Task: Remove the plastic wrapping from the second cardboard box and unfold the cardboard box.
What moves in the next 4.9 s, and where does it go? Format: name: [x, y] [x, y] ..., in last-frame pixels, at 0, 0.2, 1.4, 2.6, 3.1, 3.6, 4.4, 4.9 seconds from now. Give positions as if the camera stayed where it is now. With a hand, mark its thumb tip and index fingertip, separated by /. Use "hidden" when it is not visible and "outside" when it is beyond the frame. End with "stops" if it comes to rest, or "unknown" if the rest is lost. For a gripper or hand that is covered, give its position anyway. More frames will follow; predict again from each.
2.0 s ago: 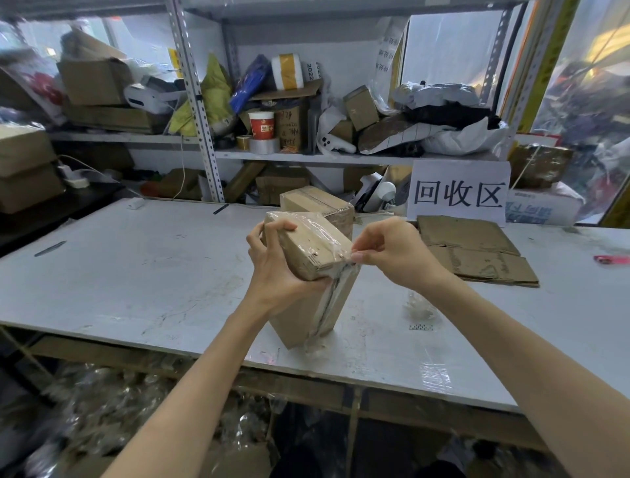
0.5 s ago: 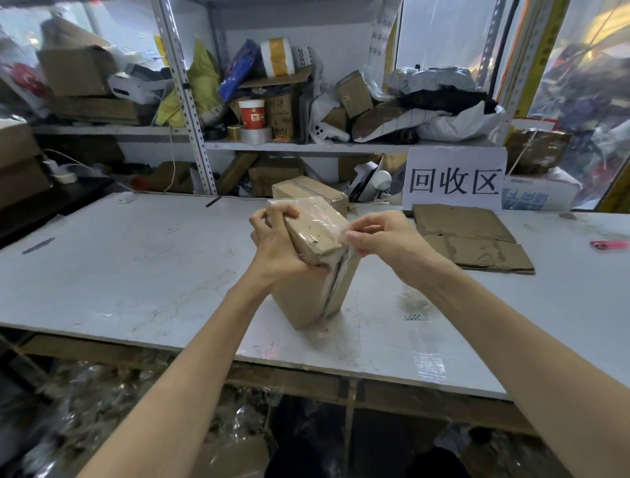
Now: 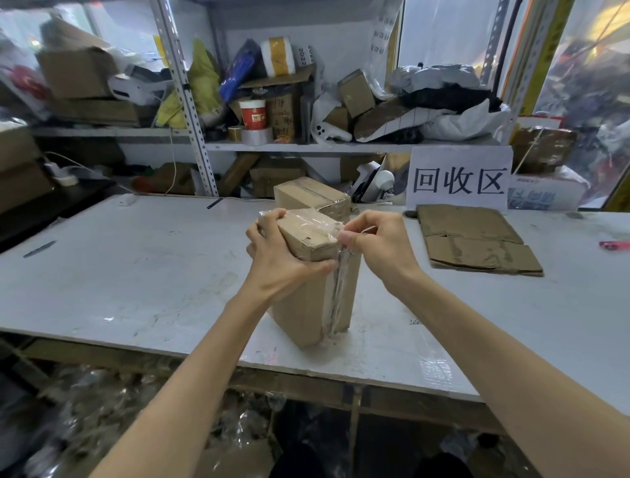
brown cardboard box: [313, 276] [310, 276] [326, 266] [312, 277] [293, 279] [295, 280] [303, 280] [302, 280]
clear plastic tape wrapping: [337, 240] [337, 241] [358, 229] [349, 223] [324, 222] [326, 227] [328, 220] [327, 221]
left hand: [335, 261]/[289, 210] [331, 257]/[284, 209] [355, 262]/[301, 209] [339, 247]/[284, 203] [319, 244]/[264, 200] [322, 246]/[270, 202] [331, 245]/[279, 201] [332, 249]/[275, 201]
right hand: [337, 232]/[341, 233] [340, 229]/[342, 239] [362, 238]/[368, 232] [354, 231]/[369, 204] [327, 242]/[333, 232] [338, 232]/[342, 235] [339, 226]/[335, 224] [353, 237]/[340, 235]

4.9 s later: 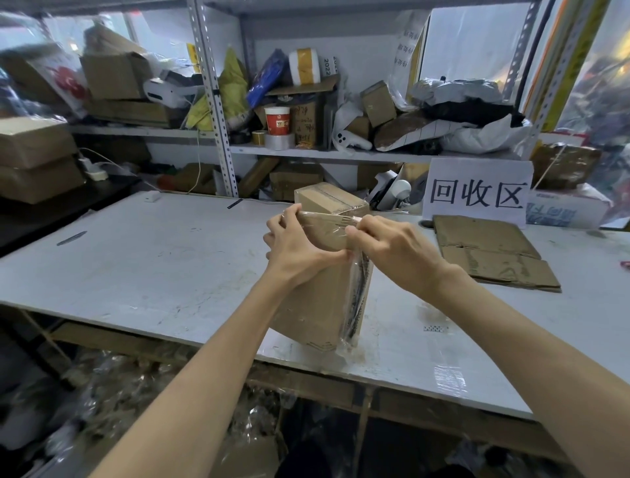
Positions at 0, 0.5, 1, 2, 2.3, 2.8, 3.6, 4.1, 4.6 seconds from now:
brown cardboard box: [323, 280] [331, 276] [312, 278] [324, 271] [320, 266] [326, 269] [333, 270] [346, 269] [363, 264]
clear plastic tape wrapping: [350, 225] [356, 217] [344, 235] [359, 227] [363, 235] [363, 246] [336, 221] [356, 230] [385, 238]
left hand: [354, 251]/[300, 203] [366, 246]/[307, 202] [366, 258]/[292, 196] [339, 264]/[309, 213] [343, 270]/[314, 214] [344, 292]/[318, 230] [346, 266]/[304, 207] [355, 268]/[326, 203] [366, 267]/[361, 198]
right hand: [375, 241]/[363, 238] [366, 221]/[364, 220] [346, 239]/[356, 240] [367, 203]/[362, 219] [354, 193]/[360, 208] [370, 231]/[371, 239] [338, 220]/[340, 222] [340, 218]/[348, 210] [365, 206]/[370, 203]

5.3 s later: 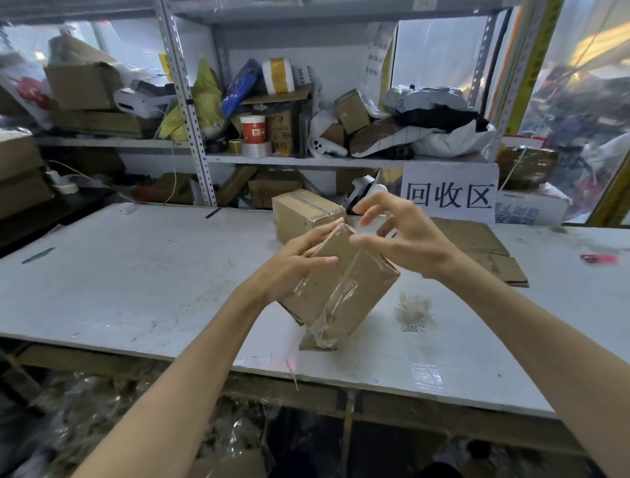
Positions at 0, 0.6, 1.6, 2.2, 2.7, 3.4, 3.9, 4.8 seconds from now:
brown cardboard box: [340, 284] [346, 271] [301, 277] [308, 291] [313, 290] [312, 293] [313, 297] [300, 274]
clear plastic tape wrapping: [341, 292] [367, 276] [327, 265] [340, 281] [338, 278] [338, 277] [343, 294] [326, 244]
left hand: [335, 258]/[342, 220] [357, 244]/[343, 233] [289, 272]/[272, 245] [313, 305]/[307, 266] [329, 302]/[321, 263] [322, 306]/[310, 268] [318, 314]/[303, 279] [302, 239]/[249, 228]
right hand: [352, 233]/[354, 215] [384, 217]/[394, 229] [349, 245]/[342, 246] [354, 267]/[346, 266] [348, 276]/[350, 278] [327, 276]/[351, 273] [347, 280]/[356, 284] [340, 242]/[343, 251]

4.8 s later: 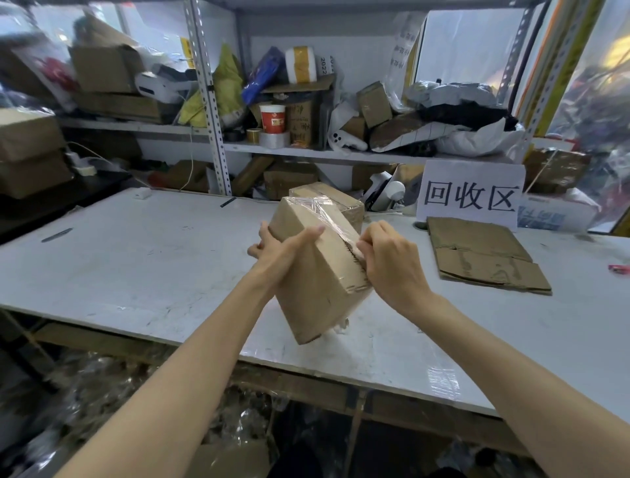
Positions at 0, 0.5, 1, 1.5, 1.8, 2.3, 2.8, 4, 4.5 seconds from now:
brown cardboard box: [320, 268] [322, 264] [313, 273] [319, 283] [318, 305] [312, 300] [316, 302] [319, 286] [319, 277]
clear plastic tape wrapping: [348, 239] [344, 223] [351, 222] [351, 224] [357, 253] [344, 242] [360, 235] [373, 241] [368, 219]
left hand: [325, 231]/[268, 218] [335, 250]/[286, 202] [338, 270]/[295, 208] [351, 285]/[316, 211] [346, 300]/[325, 228] [340, 298]/[319, 227] [340, 306]/[313, 232] [355, 282]/[326, 239] [358, 260]/[318, 225]
right hand: [363, 237]/[367, 247] [329, 238]/[344, 227] [357, 241]/[362, 244] [367, 239]/[364, 230] [366, 246]/[375, 257] [366, 253]/[354, 239] [371, 227]/[368, 236] [387, 237]/[380, 244] [362, 228]/[373, 234]

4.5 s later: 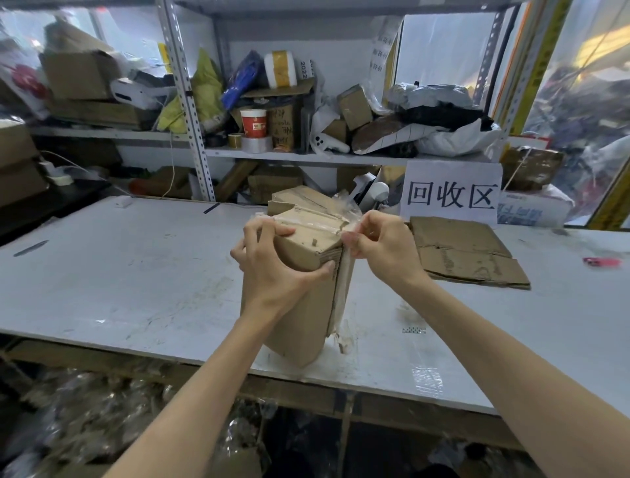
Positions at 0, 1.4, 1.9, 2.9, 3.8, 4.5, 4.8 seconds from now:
brown cardboard box: [299, 284] [302, 294] [302, 297] [274, 288] [291, 255] [300, 247] [270, 217]
clear plastic tape wrapping: [346, 223] [337, 237] [342, 238] [316, 245] [330, 231] [370, 218] [338, 213]
left hand: [337, 265]/[297, 231] [324, 276]/[288, 243] [305, 277]/[284, 245] [287, 252]/[272, 253] [294, 261]/[268, 208] [282, 267]/[240, 206] [246, 237]/[215, 220]
right hand: [341, 232]/[352, 238] [350, 241]/[351, 245] [355, 247]/[351, 238] [325, 255]/[323, 248] [345, 225]/[334, 220] [378, 205]/[384, 195] [385, 229]/[377, 234]

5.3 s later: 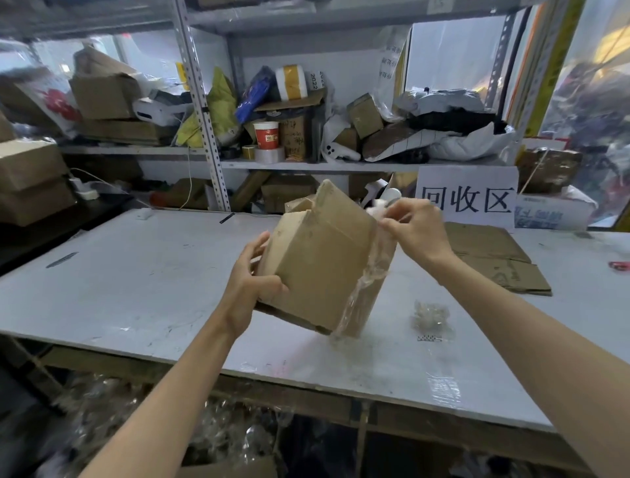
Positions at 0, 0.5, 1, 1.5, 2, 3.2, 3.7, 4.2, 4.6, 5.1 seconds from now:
brown cardboard box: [325, 262] [292, 230] [310, 254] [284, 246] [307, 256] [345, 292] [348, 292] [356, 291] stops
clear plastic tape wrapping: [376, 252] [367, 250] [387, 265] [359, 252] [384, 252] [362, 269] [355, 271] [372, 264] [362, 249] [355, 241]
left hand: [288, 288]/[279, 232] [248, 257]/[260, 243] [278, 259]/[285, 255] [268, 257]/[270, 256] [291, 286]/[257, 261] [344, 295]/[344, 242] [351, 284]/[351, 241] [358, 290]/[355, 242] [356, 282]/[348, 240] [360, 287]/[341, 245]
right hand: [379, 215]/[381, 211] [369, 238]/[390, 220] [363, 235]/[373, 235] [349, 253]/[364, 227] [369, 265]/[378, 234] [360, 266]/[354, 228] [363, 275]/[353, 255] [371, 263]/[368, 264] [355, 244]/[355, 250] [346, 224]/[348, 240]

